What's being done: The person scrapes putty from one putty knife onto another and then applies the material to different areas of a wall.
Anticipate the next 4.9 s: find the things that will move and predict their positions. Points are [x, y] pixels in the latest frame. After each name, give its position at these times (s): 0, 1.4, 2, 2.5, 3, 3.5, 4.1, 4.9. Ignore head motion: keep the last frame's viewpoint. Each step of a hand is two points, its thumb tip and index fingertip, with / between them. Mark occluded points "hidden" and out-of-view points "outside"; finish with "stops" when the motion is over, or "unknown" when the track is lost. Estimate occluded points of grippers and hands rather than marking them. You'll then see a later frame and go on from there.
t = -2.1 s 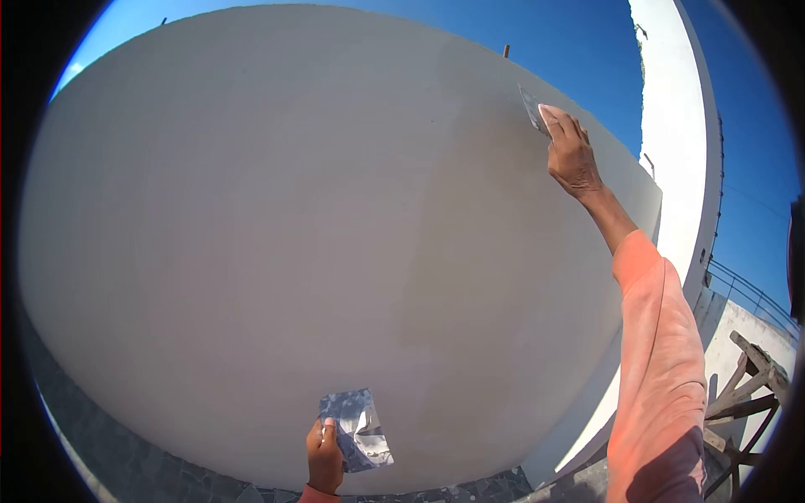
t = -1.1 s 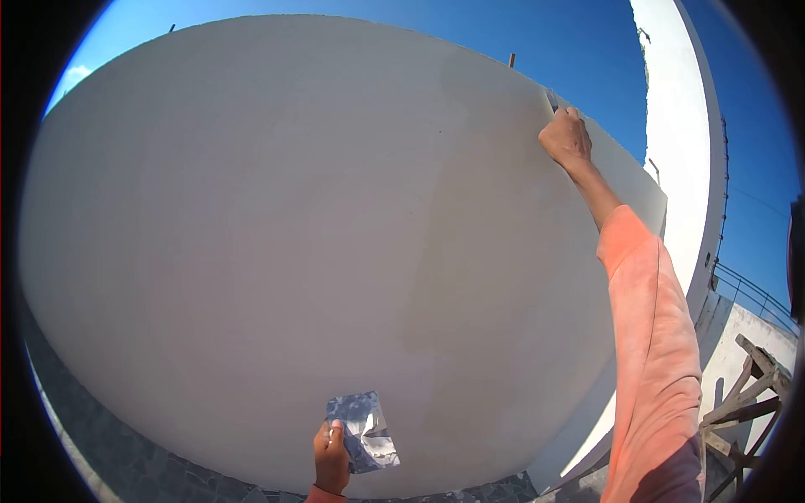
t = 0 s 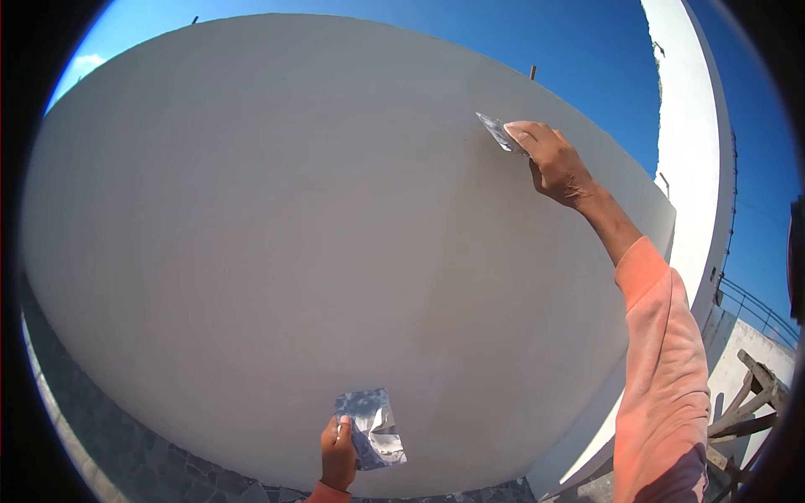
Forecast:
wide metal putty blade with rounded corners: [371, 429] [371, 429] [372, 429] [372, 428] [373, 428] [361, 412] [360, 414] [415, 448]
dark metal putty blade: [499, 133] [543, 103] [508, 81] [466, 174] [443, 376] [375, 432] [461, 442] [432, 473]
left hand: [345, 419]/[353, 429] [345, 420]/[354, 429] [344, 420]/[356, 425] [345, 421]/[355, 426] [344, 419]/[357, 418] [344, 416]/[359, 418] [328, 409]/[339, 412] [404, 468]/[406, 448]
right hand: [535, 150]/[509, 128] [565, 126]/[549, 103] [537, 106]/[514, 78] [498, 190]/[472, 161] [454, 396]/[443, 381] [398, 438]/[371, 431] [467, 455]/[465, 457] [437, 474]/[431, 470]

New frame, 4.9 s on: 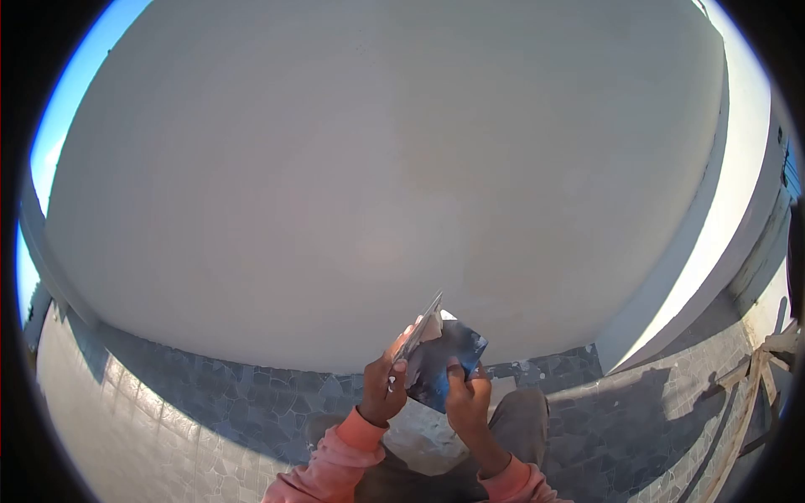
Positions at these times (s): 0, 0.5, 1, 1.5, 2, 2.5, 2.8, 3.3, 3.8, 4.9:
wide metal putty blade with rounded corners: [416, 332] [411, 346] [409, 371] [406, 367] [401, 385] [409, 356] [402, 333] [410, 337] [413, 329] [441, 344]
dark metal putty blade: [447, 361] [450, 356] [444, 352] [450, 364] [448, 354] [484, 308] [442, 347] [522, 337] [472, 345] hidden
left hand: [403, 358]/[407, 333] [395, 375]/[396, 351] [417, 423]/[407, 365] [396, 392]/[397, 366] [385, 400]/[390, 373] [378, 350]/[396, 348] [385, 337]/[404, 335] [382, 326]/[395, 321] [390, 325]/[403, 310] [408, 358]/[411, 342]
right hand: [450, 362]/[446, 357] [451, 366]/[455, 367] [439, 373]/[442, 364] [458, 365]/[443, 360] [464, 360]/[468, 347] [493, 343]/[484, 304] [474, 369]/[439, 355] [552, 350]/[530, 335] [507, 355]/[473, 354] unknown

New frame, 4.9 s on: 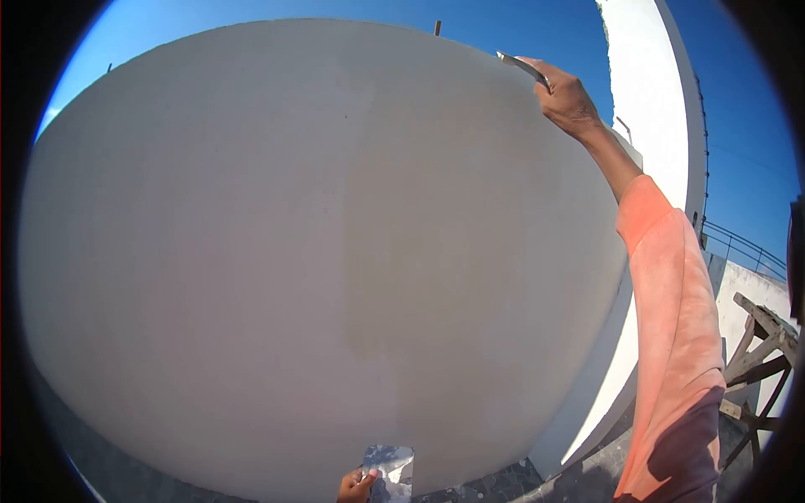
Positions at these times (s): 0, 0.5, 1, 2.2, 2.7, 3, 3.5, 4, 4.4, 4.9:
dark metal putty blade: [523, 68] [510, 69] [492, 72] [476, 115] [479, 60] [470, 97] [526, 78] [516, 119] [526, 77] [523, 70]
left hand: [362, 487]/[363, 474] [371, 476]/[379, 483] [370, 473]/[376, 484] [374, 468]/[380, 483] [371, 468]/[380, 481] [373, 470]/[380, 481] [377, 478]/[380, 474] [379, 478]/[381, 472] [373, 470]/[378, 479] [374, 468]/[380, 481]
right hand: [539, 82]/[520, 56] [526, 79]/[505, 58] [517, 93]/[491, 68] [505, 131]/[480, 108] [507, 77]/[483, 54] [495, 116]/[472, 90] [548, 99]/[528, 73] [546, 133]/[519, 104] [541, 102]/[530, 78] [547, 94]/[525, 67]

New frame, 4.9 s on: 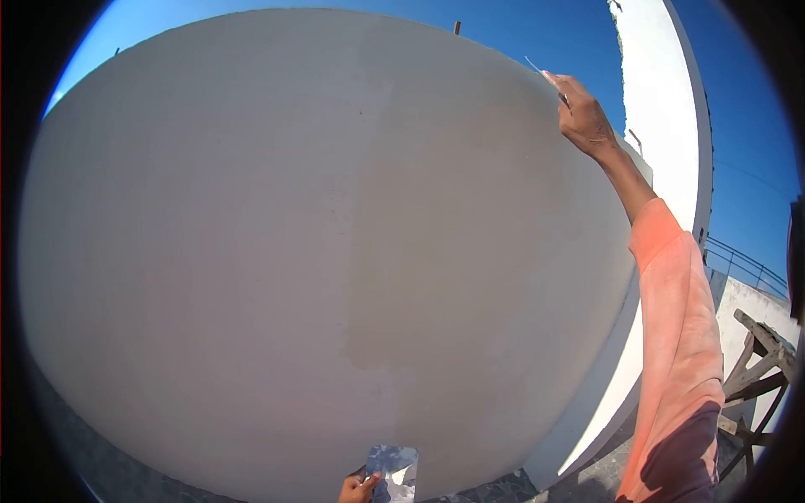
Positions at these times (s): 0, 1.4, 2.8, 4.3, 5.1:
wide metal putty blade with rounded corners: [394, 474] [393, 478] [391, 480] [380, 479] [368, 474]
dark metal putty blade: [542, 73] [503, 126] [443, 39] [407, 102] [389, 87]
left hand: [372, 473]/[377, 486] [372, 479]/[378, 478] [367, 496]/[371, 485] [356, 495]/[361, 482] [344, 471]/[352, 461]
right hand: [565, 99]/[544, 70] [535, 141]/[503, 115] [481, 59]/[451, 33] [449, 117]/[413, 89] [424, 107]/[396, 76]

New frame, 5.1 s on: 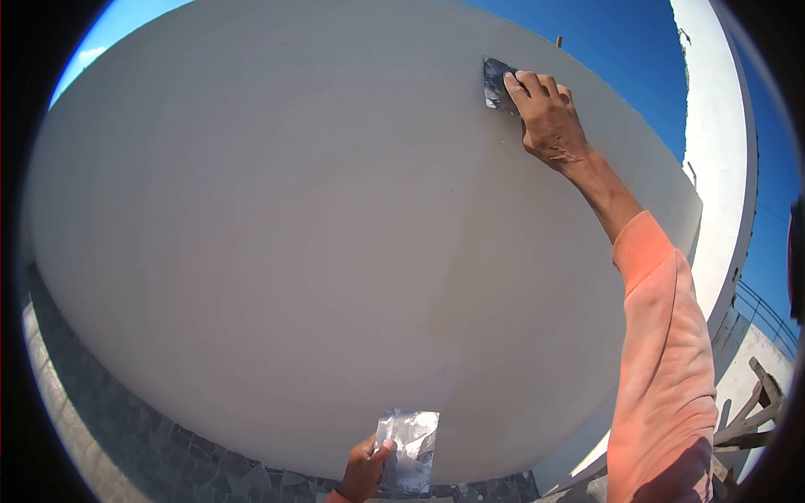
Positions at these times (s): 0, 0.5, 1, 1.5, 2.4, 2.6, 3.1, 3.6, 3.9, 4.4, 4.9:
wide metal putty blade with rounded corners: [407, 451] [357, 425] [350, 422] [352, 423] [350, 421] stops
dark metal putty blade: [501, 86] [531, 49] [524, 79] [526, 96] [517, 56] [494, 124] [396, 408] [372, 431] [395, 439] [535, 22] [517, 19]
left hand: [386, 445]/[393, 437] [337, 422]/[344, 414] [330, 420]/[338, 411] [330, 421]/[338, 412] [328, 418]/[337, 409] [326, 421]/[336, 413] [322, 416]/[335, 414] [322, 416]/[334, 419] [316, 414]/[327, 426] stops
right hand: [530, 111]/[510, 77] [561, 74]/[540, 44] [564, 102]/[535, 69] [556, 124]/[535, 88] [549, 88]/[527, 50] [527, 149]/[504, 115] [439, 419]/[398, 407] [398, 440]/[367, 432] [434, 433]/[393, 439] [567, 39]/[537, 16] [551, 41]/[525, 18]

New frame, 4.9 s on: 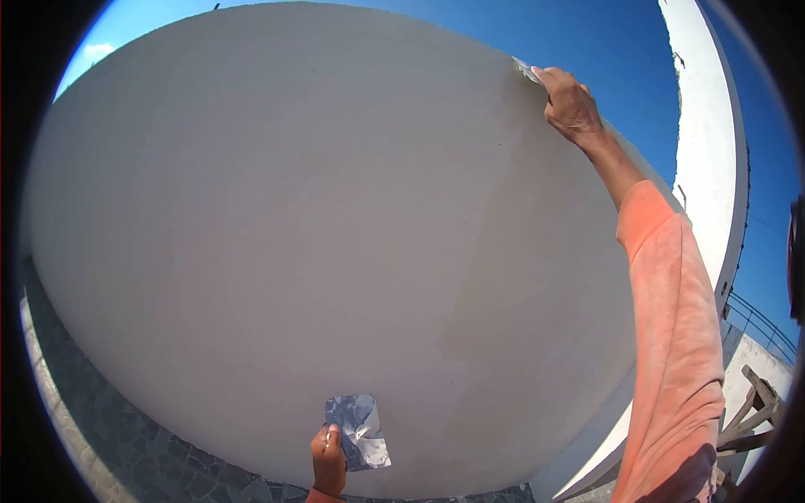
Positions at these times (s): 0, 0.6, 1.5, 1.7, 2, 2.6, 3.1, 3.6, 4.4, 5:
dark metal putty blade: [527, 70] [501, 138] [508, 87] [499, 124] [516, 76] [491, 137] [535, 88] [542, 113] [500, 106] [472, 218]
right hand: [555, 92]/[533, 69] [527, 156]/[506, 130] [531, 109]/[513, 83] [532, 134]/[510, 111] [546, 99]/[527, 74] [528, 148]/[497, 125] [556, 109]/[539, 83] [569, 135]/[549, 106] [525, 130]/[508, 98] [484, 232]/[472, 206]

